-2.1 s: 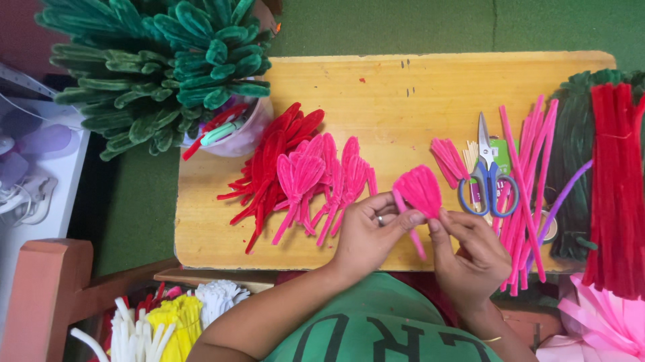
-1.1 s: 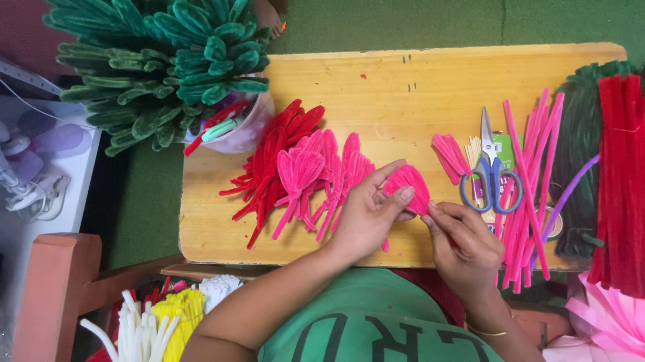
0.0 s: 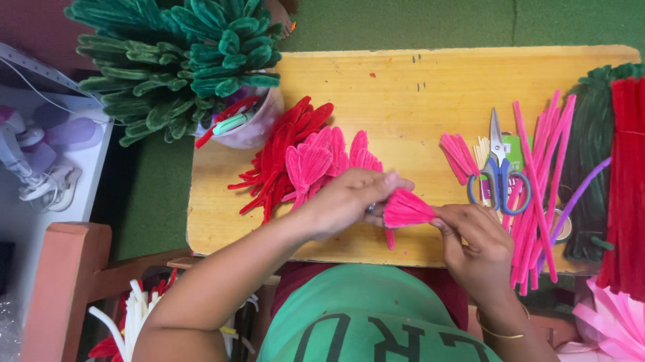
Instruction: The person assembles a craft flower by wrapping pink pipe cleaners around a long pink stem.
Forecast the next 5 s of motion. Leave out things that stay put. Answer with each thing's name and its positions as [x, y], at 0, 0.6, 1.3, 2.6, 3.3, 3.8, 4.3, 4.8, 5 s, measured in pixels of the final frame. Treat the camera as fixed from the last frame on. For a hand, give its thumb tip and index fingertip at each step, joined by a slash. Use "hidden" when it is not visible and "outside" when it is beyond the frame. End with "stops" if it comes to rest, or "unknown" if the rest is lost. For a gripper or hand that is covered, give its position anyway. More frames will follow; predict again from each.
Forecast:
pink pipe cleaner petal: [408, 209] [412, 217] [408, 224] [413, 222] [414, 239] [415, 208] [427, 244] [403, 202] [399, 213]
left hand: [396, 177]/[416, 193] [427, 229]/[408, 238] [409, 229]/[406, 239] [404, 232]/[411, 234] [420, 250]/[411, 267] [386, 218]/[392, 214] [418, 246]/[419, 246] [407, 205]/[398, 218] [393, 215]/[381, 228]
right hand: [435, 217]/[432, 211] [446, 221]/[424, 218] [437, 235]/[445, 230] [405, 234]/[409, 231] [400, 245]/[396, 224] [433, 224]/[428, 215] [423, 226]/[422, 229] [418, 212]/[422, 208] [418, 215]/[413, 213]

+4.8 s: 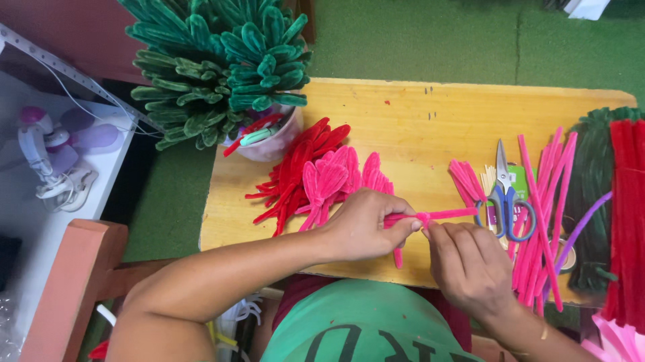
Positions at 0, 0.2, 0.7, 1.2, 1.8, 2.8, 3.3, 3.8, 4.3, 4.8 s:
pink pipe cleaner petal: [415, 217] [411, 228] [413, 290] [456, 195] [466, 210] [441, 187] [437, 191] [433, 188] [431, 188] [442, 193]
left hand: [418, 220]/[408, 234] [404, 230]/[391, 242] [399, 287]/[381, 286] [459, 237]/[431, 166] [461, 227]/[464, 219] [439, 210]/[451, 197] [438, 218]/[438, 205] [435, 210]/[428, 205] [436, 213]/[426, 208] [438, 229]/[432, 211]
right hand: [429, 228]/[433, 224] [429, 230]/[424, 228] [396, 279]/[400, 289] [476, 221]/[479, 219] [450, 230]/[455, 221] [445, 236]/[460, 226] [438, 225]/[451, 217] [436, 226]/[441, 216] [433, 223]/[438, 221] [435, 228]/[439, 224]

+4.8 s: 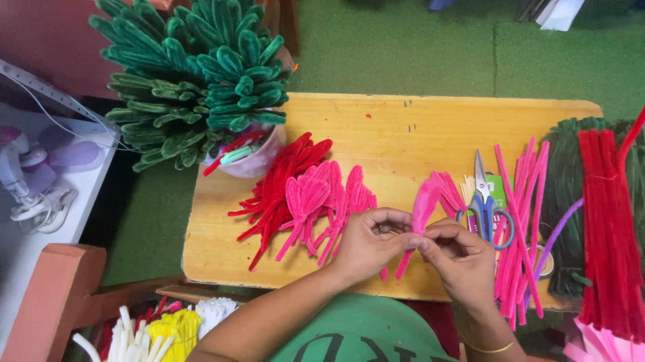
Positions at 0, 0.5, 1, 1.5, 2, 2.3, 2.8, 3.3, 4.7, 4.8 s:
pink pipe cleaner petal: [424, 206] [432, 217] [438, 227] [431, 218] [421, 220] [405, 217] [309, 185] [292, 178] [287, 183] [287, 183]
long pink pipe cleaner: [383, 274] [383, 274] [383, 274] [383, 274] [383, 274] [383, 274] [383, 274] [383, 223] [399, 237] [401, 238]
left hand: [422, 242]/[415, 224] [417, 243]/[418, 229] [418, 255]/[425, 242] [416, 246]/[411, 245] [411, 241]/[400, 240] [381, 234]/[386, 227] [303, 202]/[291, 197] [304, 204]/[291, 184] [406, 259]/[405, 256] [408, 260]/[406, 259]
right hand: [419, 241]/[423, 237] [413, 238]/[423, 213] [492, 251]/[430, 196] [411, 232]/[421, 225] [411, 224]/[413, 222] [468, 237]/[444, 214] [408, 253]/[404, 246] [393, 249]/[397, 259] unknown

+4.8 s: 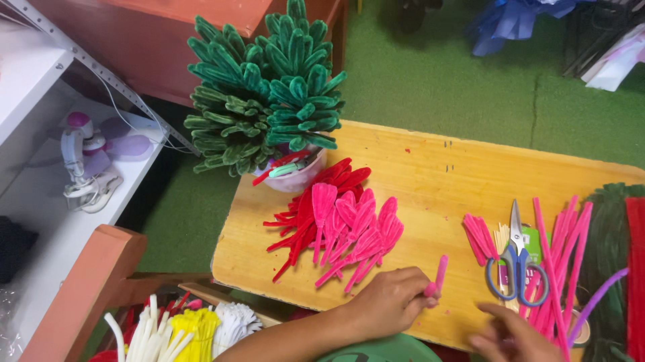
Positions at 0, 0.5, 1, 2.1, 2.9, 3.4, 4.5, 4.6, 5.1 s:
long pink pipe cleaner: [439, 277] [459, 291] [457, 283] [428, 262] [467, 245] [463, 268] [479, 262] [480, 260] [486, 266]
left hand: [434, 300]/[432, 299] [422, 300]/[448, 305] [447, 304]/[448, 293] [415, 262]/[415, 260] [458, 245]/[457, 243] [453, 266]/[453, 264] [467, 268]/[467, 267] [468, 267]/[468, 267] [466, 272]/[465, 264]
right hand: [478, 336]/[484, 305] [438, 301]/[439, 290] [441, 301]/[449, 293] [481, 251]/[486, 250] [470, 269]/[478, 262] [482, 266]/[490, 257] [484, 285]/[479, 284] [487, 282]/[479, 280] [480, 262]/[476, 272]

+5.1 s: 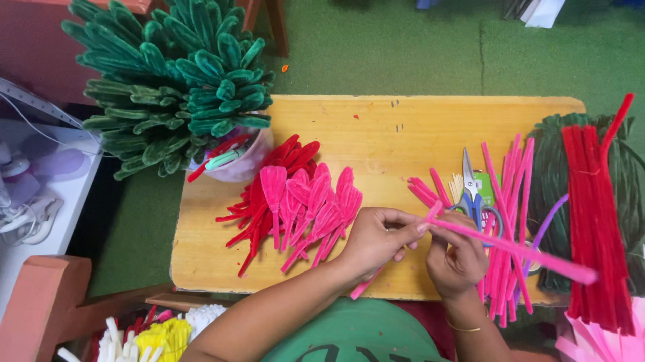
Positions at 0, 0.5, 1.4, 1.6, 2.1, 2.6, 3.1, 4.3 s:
long pink pipe cleaner: [431, 221] [432, 227] [423, 223] [422, 220] [422, 228] [419, 229] [420, 227] [426, 228]
short pink pipe cleaner piece: [432, 213] [429, 211] [427, 252] [414, 252] [426, 261] [417, 251] [429, 203] [449, 239]
left hand: [423, 228]/[423, 220] [423, 225]/[426, 225] [417, 224]/[413, 224] [412, 221]/[409, 224] [414, 231]/[411, 236] [412, 231]/[414, 235] [419, 228]/[411, 226] [423, 239]/[431, 230]
right hand: [434, 216]/[431, 227] [427, 230]/[435, 224] [424, 228]/[423, 224] [420, 229]/[420, 224] [435, 242]/[426, 227] [428, 237]/[433, 236] [434, 235]/[427, 228] [435, 231]/[434, 232]

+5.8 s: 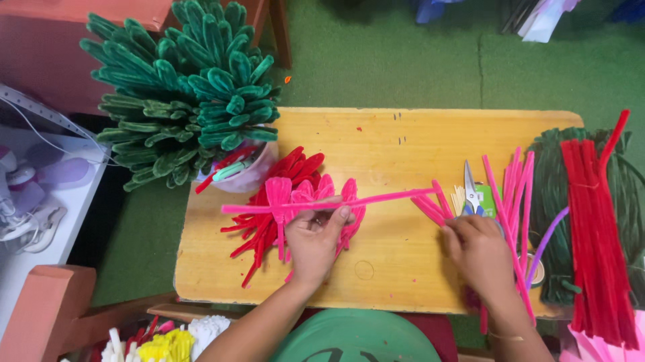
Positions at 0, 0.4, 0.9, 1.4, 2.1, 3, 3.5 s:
long pink pipe cleaner: [341, 204] [347, 203] [398, 234] [393, 230] [396, 211] [403, 221] [402, 228]
short pink pipe cleaner piece: hidden [350, 231] [389, 246] [385, 262] [387, 232] hidden hidden
short pink pipe cleaner piece: hidden [424, 206] [413, 251] [400, 263] [415, 212] [410, 200] [408, 230]
left hand: [346, 207]/[341, 198] [356, 209]/[351, 200] [404, 238]/[394, 231] [397, 233]/[389, 225] [391, 213]/[388, 203] [404, 226]/[403, 220] [405, 233]/[408, 226]
right hand: [447, 230]/[449, 225] [435, 226]/[437, 225] [420, 263]/[418, 267] [402, 291]/[402, 278] [423, 238]/[430, 235] [410, 228]/[415, 228] [409, 234]/[411, 233]

